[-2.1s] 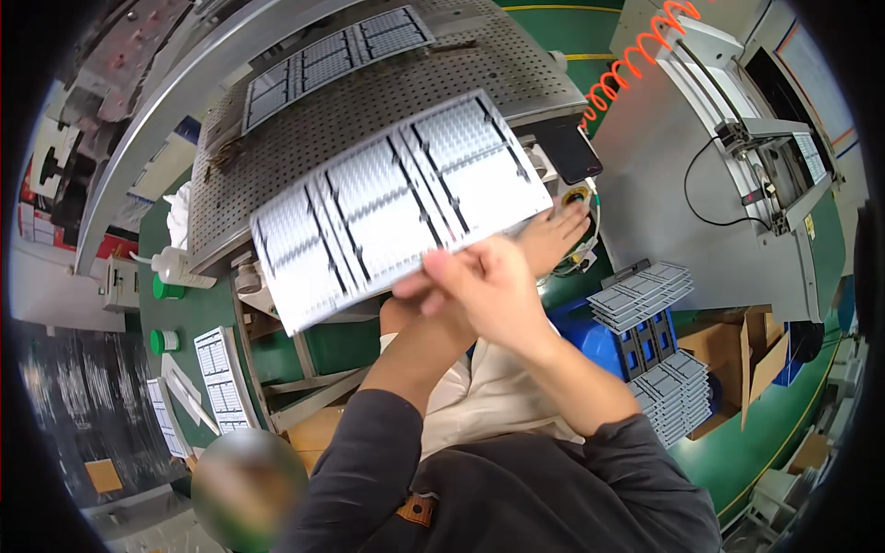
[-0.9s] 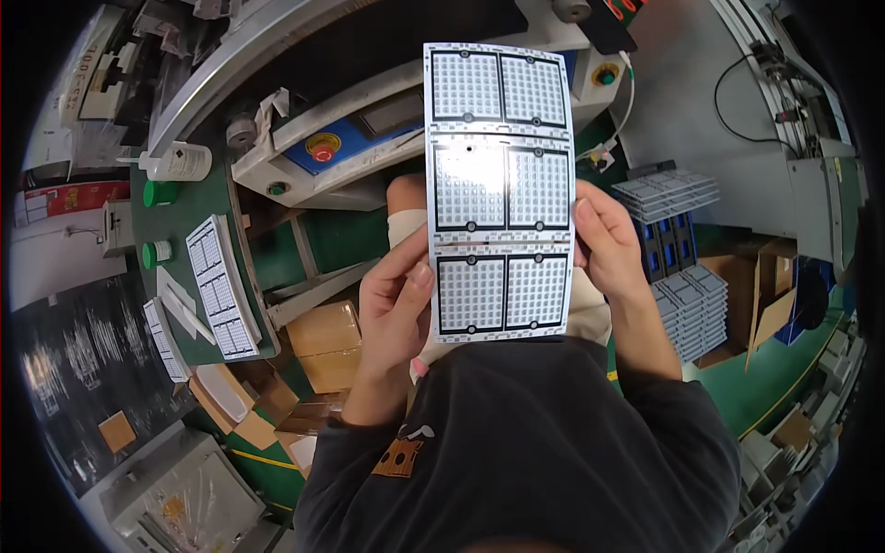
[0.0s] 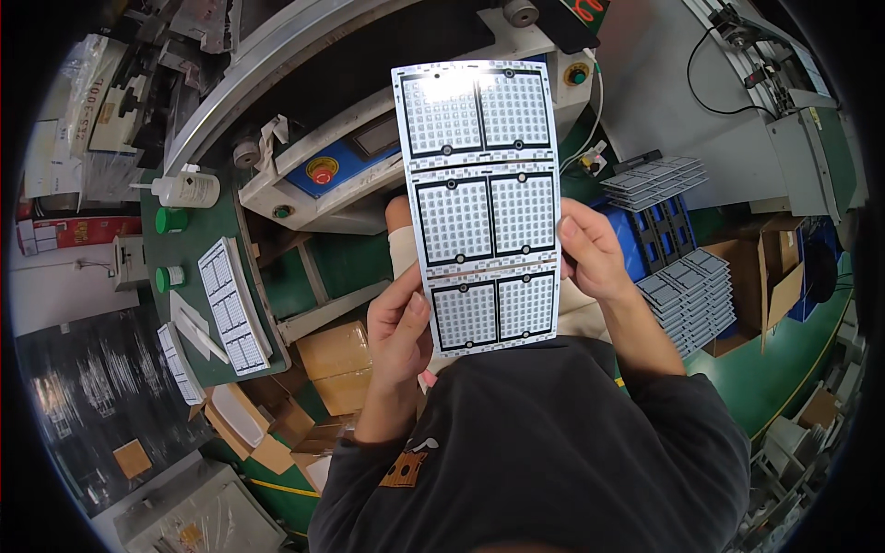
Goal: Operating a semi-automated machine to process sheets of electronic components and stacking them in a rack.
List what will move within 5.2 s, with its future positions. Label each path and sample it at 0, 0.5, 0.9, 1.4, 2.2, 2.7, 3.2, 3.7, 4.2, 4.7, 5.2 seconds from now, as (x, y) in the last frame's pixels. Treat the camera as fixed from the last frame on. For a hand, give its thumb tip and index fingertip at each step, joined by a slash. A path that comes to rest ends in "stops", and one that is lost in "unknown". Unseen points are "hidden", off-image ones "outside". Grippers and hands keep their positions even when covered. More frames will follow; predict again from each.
white circuit panel with black grid: (485, 214) (539, 225) (681, 237) (679, 214) (676, 206) (675, 176) stops
white charging cable: (600, 97) (600, 97) (600, 97) (600, 97) (600, 97) (600, 97) (600, 97) (600, 97) (600, 97) (600, 97) (624, 72)
left hand: (415, 298)/(424, 251) (442, 297)/(454, 253) (503, 269)/(511, 239) (499, 269)/(509, 247) (487, 258)/(496, 244) (487, 252)/(497, 241) (464, 230)/(470, 220) stops
right hand: (566, 221)/(524, 215) (589, 243)/(547, 231) (676, 257)/(658, 259) (676, 214)/(665, 225) (670, 206)/(660, 216) (680, 193)/(675, 200) (573, 61)/(603, 37) (571, 39)/(590, 5) (614, 107)/(621, 96) (581, 142)/(588, 140) (600, 93)/(597, 94)

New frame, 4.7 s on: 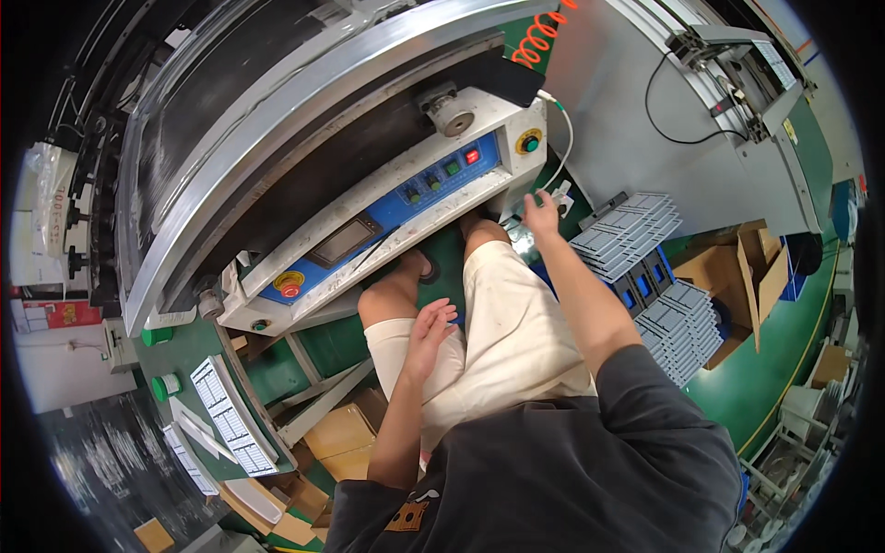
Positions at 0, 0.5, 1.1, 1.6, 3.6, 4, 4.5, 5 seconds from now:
white charging cable: (570, 135) (561, 129) (558, 129) (547, 140) (522, 177) (522, 192) (524, 210) (510, 197)
right hand: (527, 197)/(534, 192) (537, 140)/(535, 141) (530, 144)/(529, 144) (518, 200)/(519, 189) (504, 201)/(500, 201) (499, 208)/(498, 205) (496, 175)/(502, 172) (504, 195)/(503, 205)

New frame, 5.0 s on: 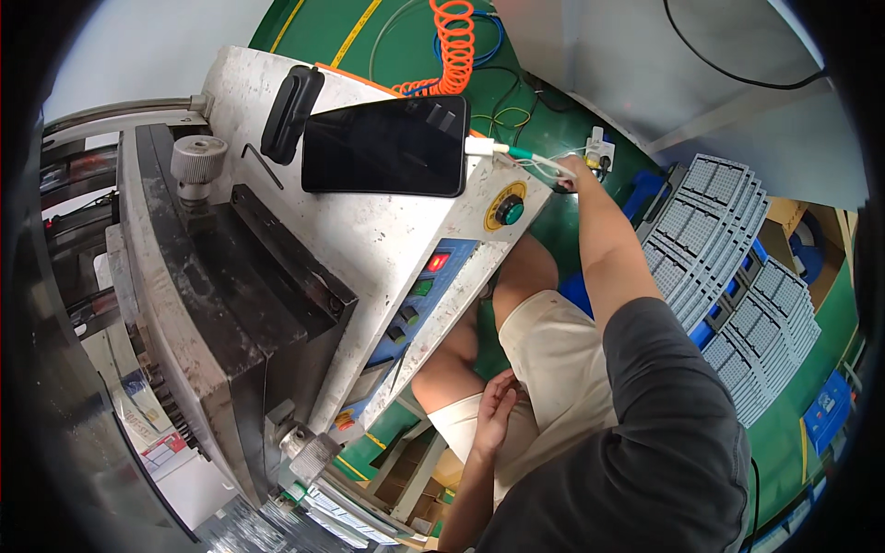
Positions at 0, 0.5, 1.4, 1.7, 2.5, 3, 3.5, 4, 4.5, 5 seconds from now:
white circuit panel with black grid: (349, 517) (349, 517) (349, 517) (349, 517) (349, 519) (350, 526) (363, 521) (384, 505) (428, 499) (457, 527)
white charging cable: (556, 167) (563, 122) (573, 176) stops
thin translucent separator sheet: hidden hidden hidden hidden hidden hidden hidden (396, 519) (432, 504) (392, 512)
left hand: (511, 392)/(512, 372) (514, 388)/(515, 368) (374, 520)/(353, 527) (389, 517)/(366, 521) (388, 522)/(372, 523) (381, 530)/(371, 530) (398, 536)/(390, 536) (379, 547)/(370, 542) (391, 540)/(392, 530) (447, 530)/(448, 510)
right hand: (549, 160)/(553, 172) (535, 101)/(542, 119) (479, 468)/(475, 465) (448, 503)/(446, 499) (480, 480)/(477, 474) (437, 516)/(434, 512) (369, 511)/(368, 505) (384, 507)/(377, 497) (436, 506)/(421, 488) (462, 531)/(447, 519)

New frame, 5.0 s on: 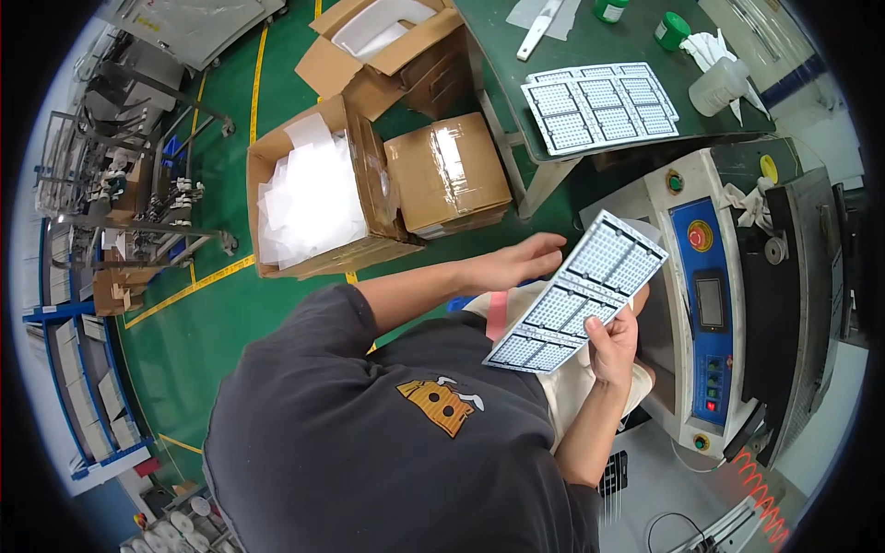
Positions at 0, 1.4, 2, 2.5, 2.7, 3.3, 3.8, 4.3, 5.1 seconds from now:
white circuit panel with black grid: (834, 313) (834, 313) (834, 313) (831, 313) (832, 310) (831, 311) (834, 313) (808, 335) (807, 346)
white circuit panel with black grid: (578, 296) (682, 355) (668, 336) (623, 391) (640, 383) (630, 385) (647, 402) (647, 392) (844, 349)
left hand: (553, 252)/(567, 259) (594, 260)/(611, 251) (626, 286)/(631, 299) (586, 346)/(587, 363) (600, 338)/(600, 354) (592, 349)/(594, 361) (612, 364)/(613, 376) (614, 352)/(613, 367) (838, 269)/(823, 256)
right hand: (589, 319)/(594, 290) (689, 383)/(694, 361) (779, 444)/(794, 439) (818, 355)/(847, 312) (815, 353)/(845, 320) (821, 347)/(853, 312) (823, 343)/(851, 314) (790, 387)/(830, 335) (824, 416)/(826, 413)

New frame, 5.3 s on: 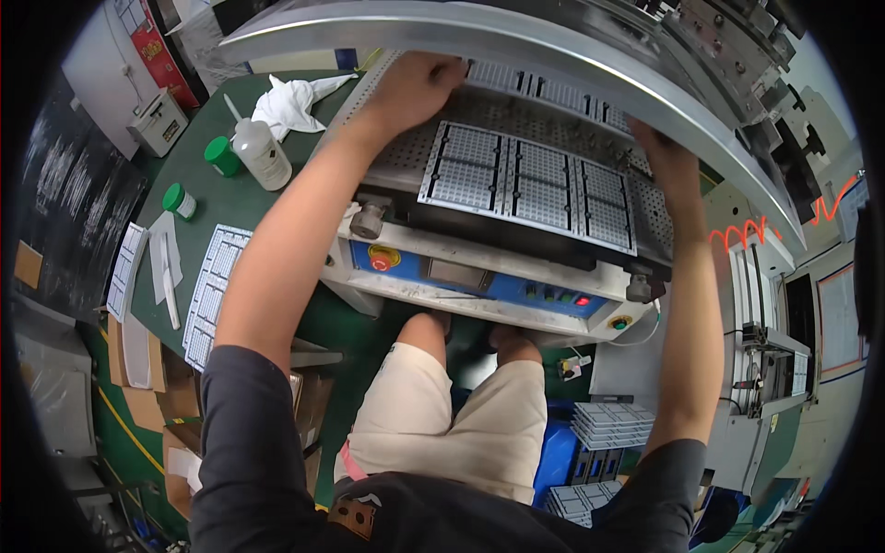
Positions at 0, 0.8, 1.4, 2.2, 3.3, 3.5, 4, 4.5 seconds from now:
white circuit panel with black grid: (536, 184) (536, 184) (536, 184) (536, 184) (478, 350) (494, 383) (542, 446) (544, 439)
white circuit panel with black grid: (553, 91) (553, 104) (555, 107) (568, 106) hidden hidden hidden hidden
left hand: (469, 69)/(456, 74) (460, 91)/(445, 89) (458, 89)/(436, 92) (447, 257)/(455, 252) (434, 412)/(451, 394) (430, 424)/(441, 399) (465, 441)/(492, 417) (475, 441)/(497, 416)
right hand: (638, 127)/(648, 130) (629, 140)/(635, 129) (627, 134)/(632, 126) (631, 341)/(639, 327) (500, 403)/(499, 372) (530, 427)/(525, 395) (575, 452)/(565, 427) (576, 444)/(566, 420)

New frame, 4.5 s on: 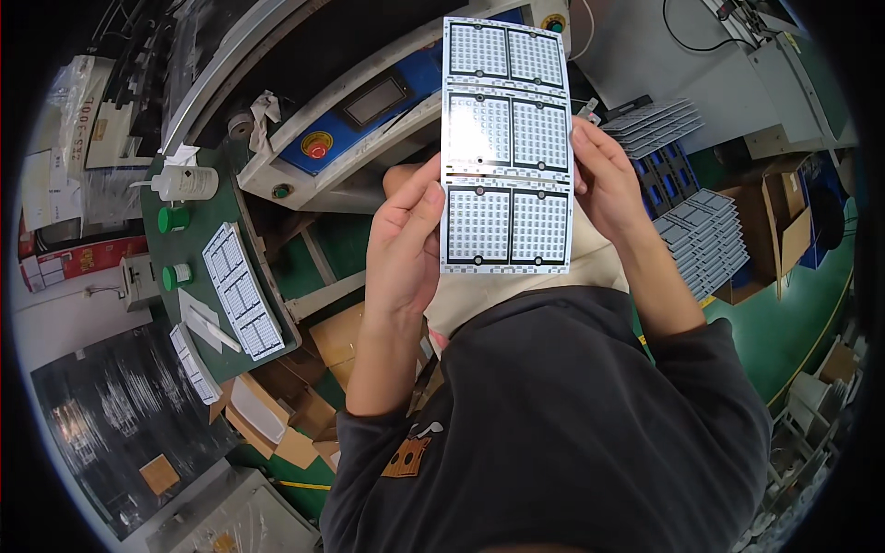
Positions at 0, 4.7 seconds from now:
white circuit panel with black grid: (509, 134) (567, 24)
left hand: (437, 186)/(454, 153) (282, 262)/(288, 251)
right hand: (574, 131)/(544, 117) (648, 70)/(625, 82)

